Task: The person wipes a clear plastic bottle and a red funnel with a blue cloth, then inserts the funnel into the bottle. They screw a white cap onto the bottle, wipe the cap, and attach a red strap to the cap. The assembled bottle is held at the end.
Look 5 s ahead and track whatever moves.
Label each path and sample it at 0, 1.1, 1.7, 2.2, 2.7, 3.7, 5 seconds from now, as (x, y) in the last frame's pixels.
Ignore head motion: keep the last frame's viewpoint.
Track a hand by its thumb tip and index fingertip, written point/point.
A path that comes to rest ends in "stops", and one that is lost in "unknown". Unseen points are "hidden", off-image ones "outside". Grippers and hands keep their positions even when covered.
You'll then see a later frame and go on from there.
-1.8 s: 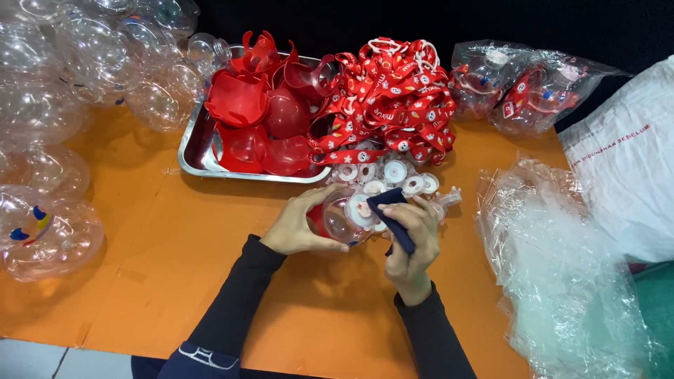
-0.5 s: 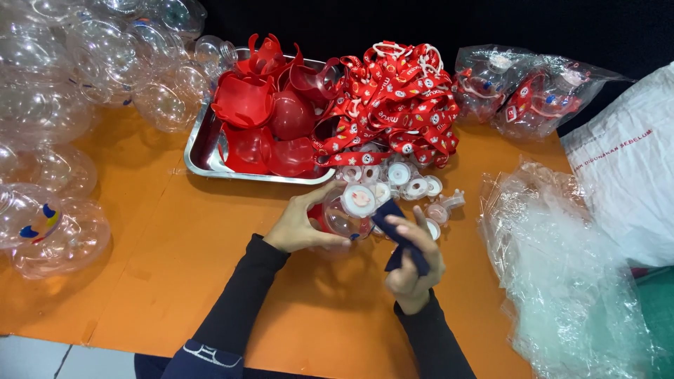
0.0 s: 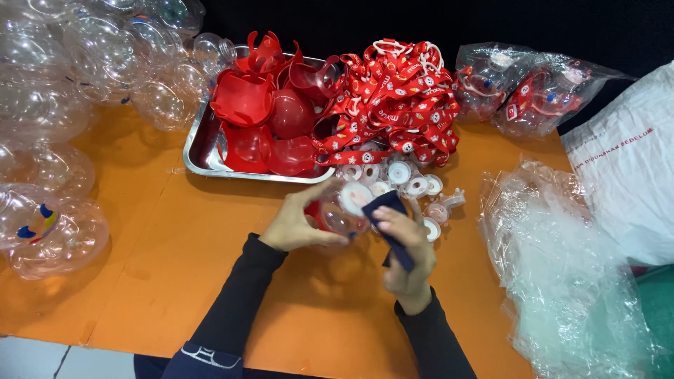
clear plastic bottle with white cap and red trim: (341, 213) (310, 209) (329, 228) (331, 234) (341, 237) stops
dark blue cloth: (390, 224) hidden hidden (348, 187) stops
red printed strap with white ring: hidden hidden hidden hidden hidden (472, 77) (410, 124)
left hand: (349, 244)/(344, 177) (310, 224)/(312, 177) (330, 249)/(344, 194) (327, 267)/(343, 203) (334, 272)/(353, 208) (311, 213)/(348, 187) (391, 121)/(406, 111)
right hand: (400, 248)/(378, 224) (343, 227)/(339, 219) (365, 218)/(356, 200) (368, 210)/(359, 194) (409, 139)/(416, 119) (473, 67)/(477, 74) (414, 146)/(442, 107)

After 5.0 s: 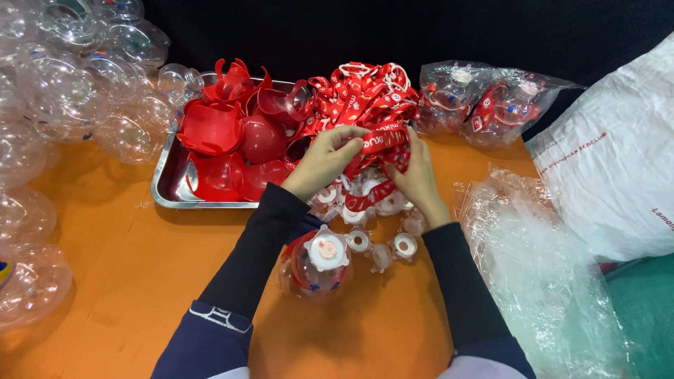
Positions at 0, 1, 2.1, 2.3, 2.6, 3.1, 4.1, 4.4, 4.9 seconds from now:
red printed strap with white ring: (377, 145) (397, 126) (326, 151) (330, 144) (288, 135) (299, 78) (240, 254) (235, 255) (228, 255)
left hand: (357, 145)/(371, 134) (344, 150)/(349, 146) (347, 178)/(359, 162) (342, 177)/(356, 146) (308, 176)/(327, 148) (214, 103)/(217, 74) (286, 213)/(296, 232) (286, 219)/(286, 240) (316, 281)/(318, 239)
right hand: (384, 165)/(407, 126) (454, 86)/(438, 74) (354, 159)/(369, 95) (341, 164)/(385, 92) (328, 176)/(322, 168) (432, 62)/(400, 66) (330, 215)/(318, 216) (340, 229)/(324, 222) (343, 255)/(335, 235)

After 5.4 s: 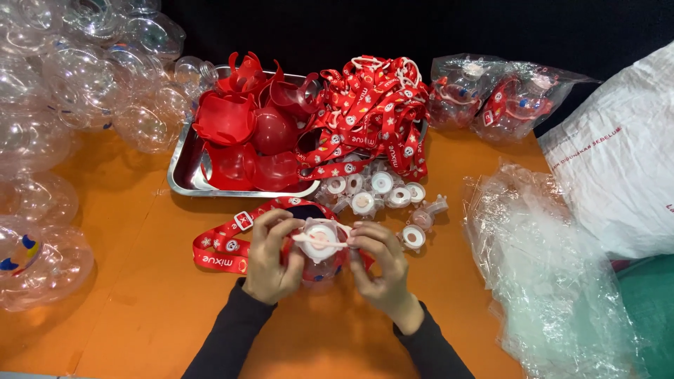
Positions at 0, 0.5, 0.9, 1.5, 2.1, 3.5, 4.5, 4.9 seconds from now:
clear plastic bottle with white cap and red trim: (319, 256) (322, 252) (322, 253) (332, 251) (331, 250) (327, 249) (329, 245) (333, 245)
left hand: (293, 246)/(299, 223) (326, 260)/(312, 227) (331, 265)/(312, 227) (330, 263)/(317, 231) (331, 265)/(319, 247) (307, 220)/(305, 221) (293, 235)/(297, 237) (323, 214)/(326, 211)
right hand: (351, 249)/(351, 242) (345, 255)/(347, 239) (335, 259)/(338, 253) (350, 248)/(352, 242) (351, 263)/(345, 257) (340, 256)/(338, 206) (319, 246)/(334, 211) (329, 252)/(341, 208)

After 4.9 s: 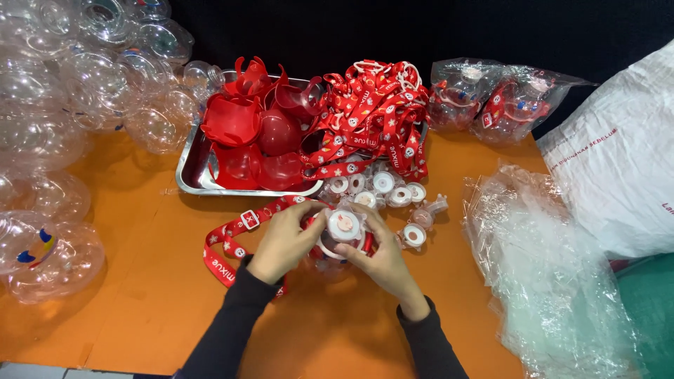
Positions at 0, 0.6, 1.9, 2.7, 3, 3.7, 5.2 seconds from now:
left hand: (326, 211)/(329, 208) (322, 213)/(319, 223) (307, 213)/(314, 225) (298, 225)/(306, 240) (300, 224)/(307, 239) (300, 229)/(311, 238) (340, 270)/(316, 258)
right hand: (332, 248)/(344, 205) (362, 226)/(356, 224) (351, 212)/(342, 222) (356, 215)/(354, 225) (356, 215)/(351, 222) (349, 257)/(360, 227) (346, 266)/(363, 260)

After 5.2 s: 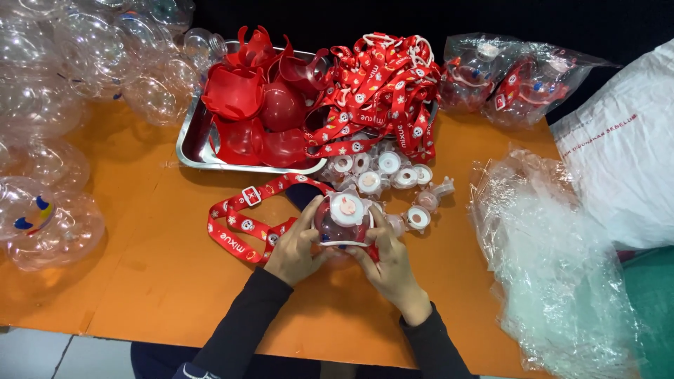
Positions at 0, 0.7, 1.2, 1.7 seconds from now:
left hand: (342, 249)/(319, 237) (344, 249)/(319, 235) (344, 248)/(321, 239) (323, 243)/(312, 229)
right hand: (348, 245)/(366, 240) (351, 251)/(359, 245) (352, 254)/(359, 248) (365, 252)/(370, 247)

